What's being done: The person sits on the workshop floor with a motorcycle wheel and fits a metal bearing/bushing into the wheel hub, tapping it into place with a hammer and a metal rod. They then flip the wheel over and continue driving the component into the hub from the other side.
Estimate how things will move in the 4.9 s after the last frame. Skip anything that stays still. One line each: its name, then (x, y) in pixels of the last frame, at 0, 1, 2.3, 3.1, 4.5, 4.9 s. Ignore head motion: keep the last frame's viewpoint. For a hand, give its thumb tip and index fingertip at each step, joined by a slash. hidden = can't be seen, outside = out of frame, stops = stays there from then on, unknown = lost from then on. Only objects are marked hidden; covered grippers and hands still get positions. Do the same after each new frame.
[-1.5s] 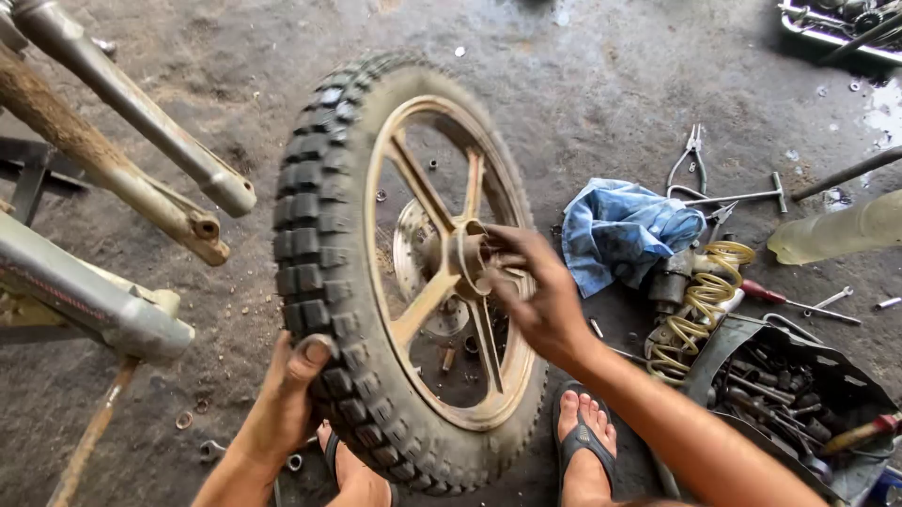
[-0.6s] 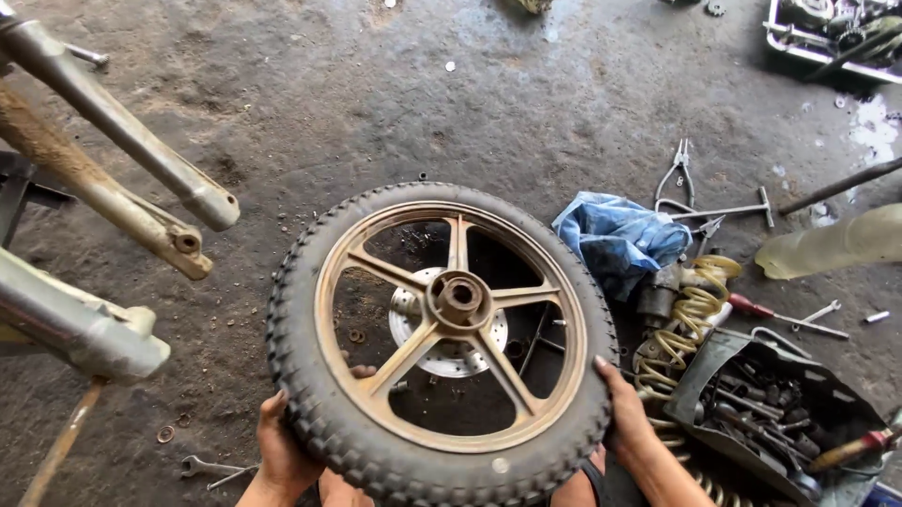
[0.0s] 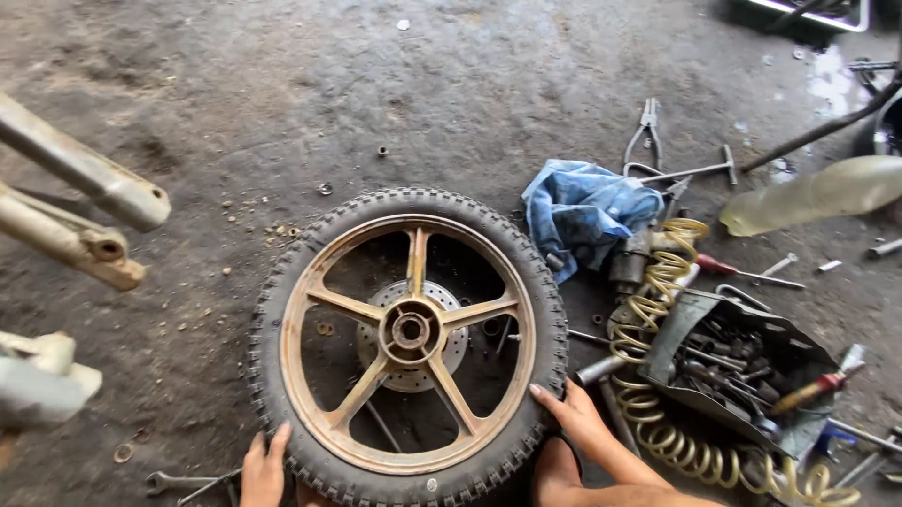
small metal bearing ring: hidden (286, 429) (381, 402) (312, 400) (152, 470) (194, 483)
dark steel deep socket: hidden (502, 322) (402, 395) (389, 341) (450, 338) (607, 392)
left hand: (284, 427)/(274, 429) (309, 428)/(301, 400) (373, 428)/(372, 387) (332, 409)/(320, 372) (169, 452)/(158, 441) (210, 467)/(197, 466)
right hand: (539, 387)/(541, 375) (489, 343)/(492, 315) (403, 414)/(392, 381) (389, 358)/(385, 324) (433, 355)/(434, 316) (591, 391)/(597, 376)

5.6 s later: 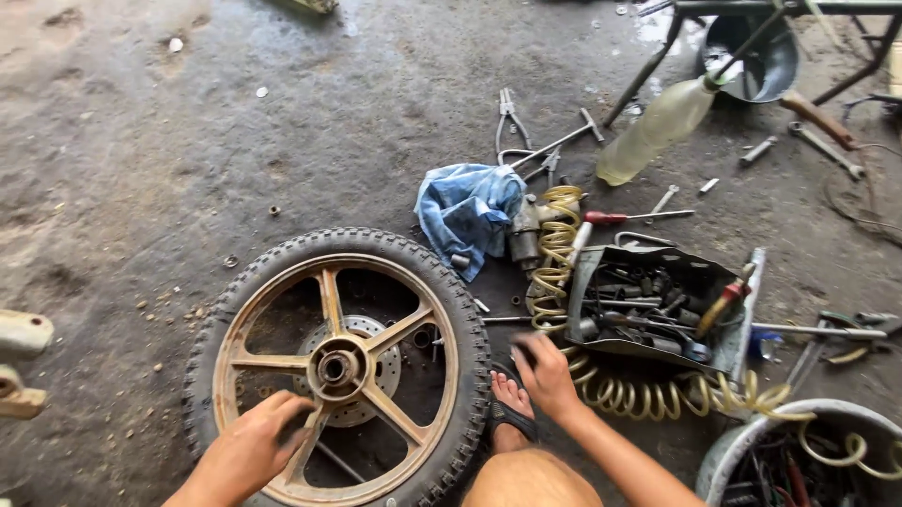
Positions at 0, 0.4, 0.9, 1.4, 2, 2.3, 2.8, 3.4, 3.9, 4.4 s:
small metal bearing ring: (293, 422) hidden hidden hidden hidden hidden (322, 380) (354, 409) (347, 417) hidden
dark steel deep socket: (524, 352) hidden hidden hidden (599, 326) (636, 310) (673, 295) (422, 390) (357, 413) (337, 410)
short silver socket: (459, 261) (461, 261) (369, 370) (464, 290) (474, 291) stops
left hand: (309, 433)/(314, 401) (288, 474)/(283, 446) (313, 427)/(300, 377) (345, 430)/(336, 386) (319, 384)/(348, 347) (322, 376)/(348, 344) (326, 396)/(313, 368) (352, 430)/(353, 391) (351, 439)/(354, 397) (344, 421)/(345, 388)
right hand: (516, 351)/(517, 340) (458, 274)/(458, 253) (357, 388)/(351, 360) (457, 297)/(468, 274) (592, 328)/(596, 317) (687, 320)/(683, 311) (512, 404)/(509, 391) (436, 400)/(425, 356) (371, 433)/(346, 391) (353, 422)/(335, 389)

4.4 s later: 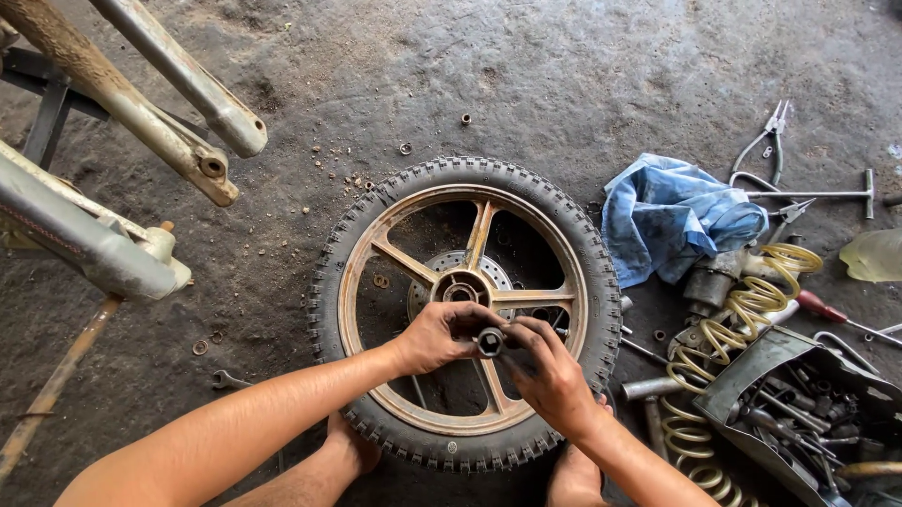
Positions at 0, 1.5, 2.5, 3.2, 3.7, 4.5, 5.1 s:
dark steel deep socket: (492, 342) (451, 292) (465, 292) stops
steel hammer with metal handle: (654, 420) (654, 420) (660, 416) (677, 402) (536, 320) (506, 311) (489, 305)
left hand: (490, 354)/(502, 327) (458, 312)/(463, 280) stops
right hand: (501, 361)/(508, 326) (465, 303)/(457, 278) (647, 450)/(671, 434) (667, 436)/(684, 420) (550, 361)/(553, 330) (520, 352)/(523, 323) (507, 351)/(496, 295)

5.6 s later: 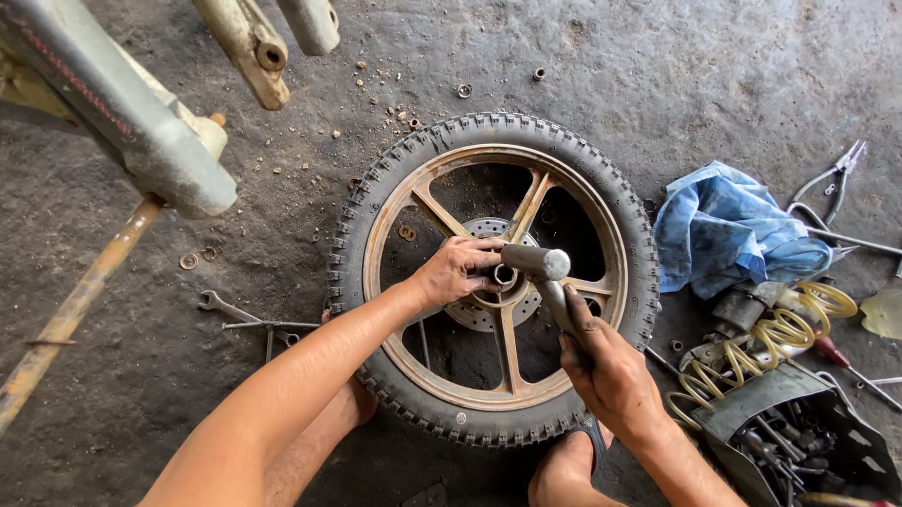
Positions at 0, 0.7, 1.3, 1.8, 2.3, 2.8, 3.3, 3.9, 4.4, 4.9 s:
steel hammer with metal handle: (552, 292) (540, 296) (541, 286) (540, 296) (538, 297) (541, 299) (539, 297) (564, 301) (564, 297) (572, 294)
right hand: (564, 347)/(573, 287) (555, 348)/(560, 290) (559, 346)/(559, 279) (553, 349)/(558, 288) (556, 352)/(560, 288) (557, 351)/(562, 291) (551, 352)/(552, 291) (572, 355)/(583, 295) (571, 352)/(584, 293) (576, 347)/(592, 288)

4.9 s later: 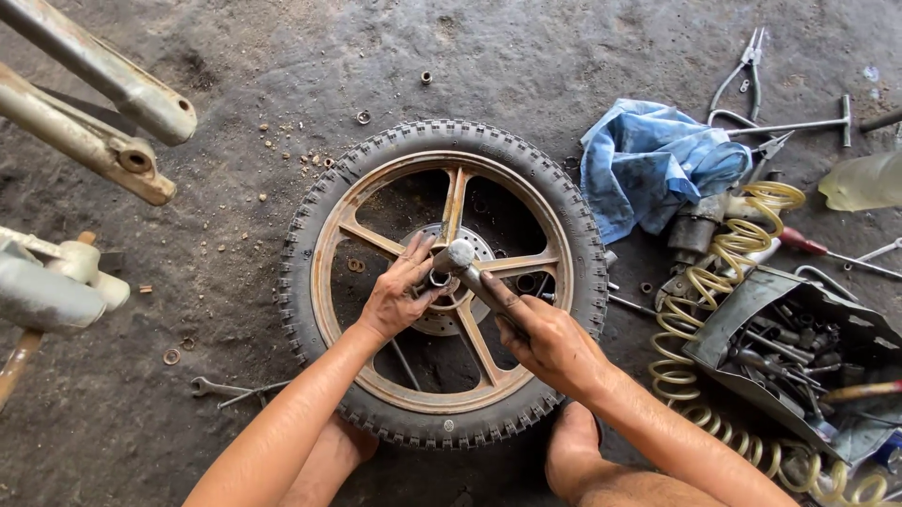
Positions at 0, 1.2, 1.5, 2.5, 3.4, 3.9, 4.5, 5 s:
dark steel deep socket: (438, 276) (437, 277) (435, 275) (435, 275) (433, 277) (420, 258) (438, 274) (431, 279)
steel hammer with metal handle: (476, 283) (457, 290) (452, 285) (459, 295) (463, 294) (499, 280) (494, 283) (458, 299)
left hand: (436, 291)/(441, 251) (438, 295)/(438, 260) (438, 295)/(437, 255) (442, 292)/(438, 250) (439, 296)/(438, 259) (431, 272)/(427, 246) (439, 295)/(442, 262) (440, 294)/(436, 264)
right hand: (500, 331)/(489, 272) (489, 336)/(466, 277) (486, 336)/(461, 278) (490, 333)/(467, 279) (491, 338)/(472, 284) (519, 323)/(514, 272) (514, 331)/(509, 278) (489, 344)/(470, 289)

